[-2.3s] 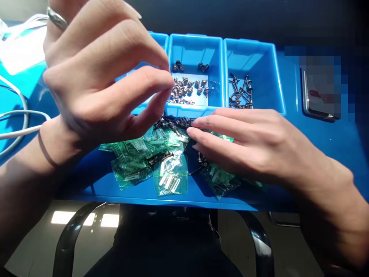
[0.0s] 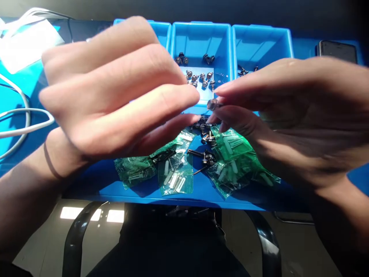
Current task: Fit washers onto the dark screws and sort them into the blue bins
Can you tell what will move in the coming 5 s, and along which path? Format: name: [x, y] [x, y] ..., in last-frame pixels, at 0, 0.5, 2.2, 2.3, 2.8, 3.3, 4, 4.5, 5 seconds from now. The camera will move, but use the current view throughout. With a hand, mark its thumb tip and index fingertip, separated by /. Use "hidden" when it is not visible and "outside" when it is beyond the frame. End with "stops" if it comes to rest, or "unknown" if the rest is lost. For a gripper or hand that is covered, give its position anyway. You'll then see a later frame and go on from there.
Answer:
short screw with washer: [214, 104] [204, 115] [183, 50] [181, 55] [190, 62] hidden hidden hidden hidden
left hand: [187, 141]/[218, 86] [179, 136]/[227, 97] [177, 62]/[163, 49] [173, 60]/[161, 43] [174, 84]/[196, 38] [189, 128]/[213, 88] [186, 157]/[211, 93] [225, 143]/[211, 89] [218, 137]/[207, 100]
right hand: [227, 105]/[195, 107] [215, 112]/[200, 107] unknown

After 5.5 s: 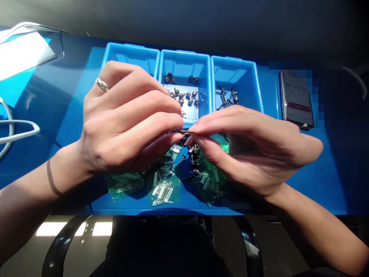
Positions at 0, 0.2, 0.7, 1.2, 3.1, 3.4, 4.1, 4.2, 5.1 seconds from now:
long black screw: [184, 132] [184, 132] [186, 131] [208, 104] hidden hidden hidden hidden hidden
long black screw: [180, 162] [180, 162] [180, 162] [180, 162] hidden [218, 148] [201, 119] [196, 121] [179, 129]
left hand: [178, 140]/[179, 124] [177, 139]/[178, 128] [177, 143]/[177, 125] [177, 143]/[182, 93] [150, 123]/[169, 98] [157, 120]/[173, 84] [171, 148]/[182, 112] [176, 159]/[185, 116] [187, 127]/[182, 68]
right hand: [199, 131]/[182, 144] [198, 134]/[185, 142] [198, 135]/[186, 135] [226, 111]/[214, 108] unknown

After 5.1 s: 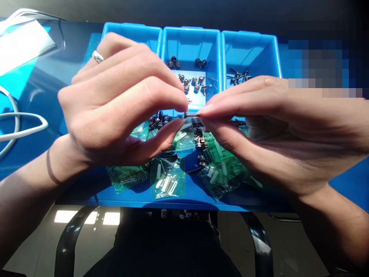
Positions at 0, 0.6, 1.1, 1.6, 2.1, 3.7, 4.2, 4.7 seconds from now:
left hand: [199, 115]/[193, 47] [171, 134]/[188, 108] [171, 136]/[185, 112] [165, 118]/[177, 107] [164, 115]/[173, 107] [181, 124]/[187, 71] [162, 127]/[177, 110] [161, 117]/[170, 107]
right hand: [208, 111]/[197, 116] [215, 113]/[207, 109] [211, 117]/[201, 115] [254, 83]/[250, 56] [200, 141]/[180, 136] [202, 140]/[197, 143] unknown

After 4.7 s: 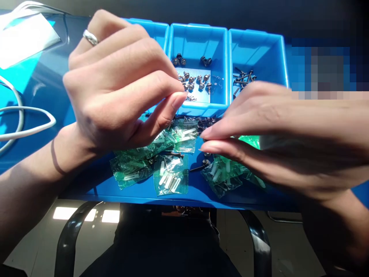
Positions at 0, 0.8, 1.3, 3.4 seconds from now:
long black screw: [197, 169] hidden hidden [202, 124]
left hand: [164, 109]/[173, 100] [158, 82]/[158, 79] [186, 97]/[176, 42] unknown

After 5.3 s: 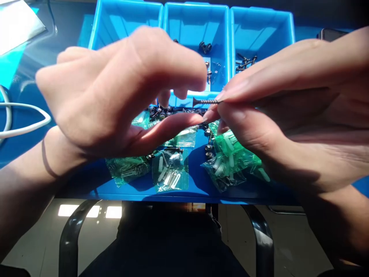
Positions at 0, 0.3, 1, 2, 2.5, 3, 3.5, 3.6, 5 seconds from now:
short screw with washer: hidden hidden hidden hidden hidden [234, 99] [193, 33] [193, 33] hidden
left hand: [204, 134]/[211, 62] [201, 142]/[208, 40] [127, 18]/[140, 50] [156, 85]/[161, 78] [156, 89]/[167, 77] [152, 83]/[157, 70] [154, 78]/[154, 74] [154, 78]/[153, 74] [164, 115]/[185, 75]

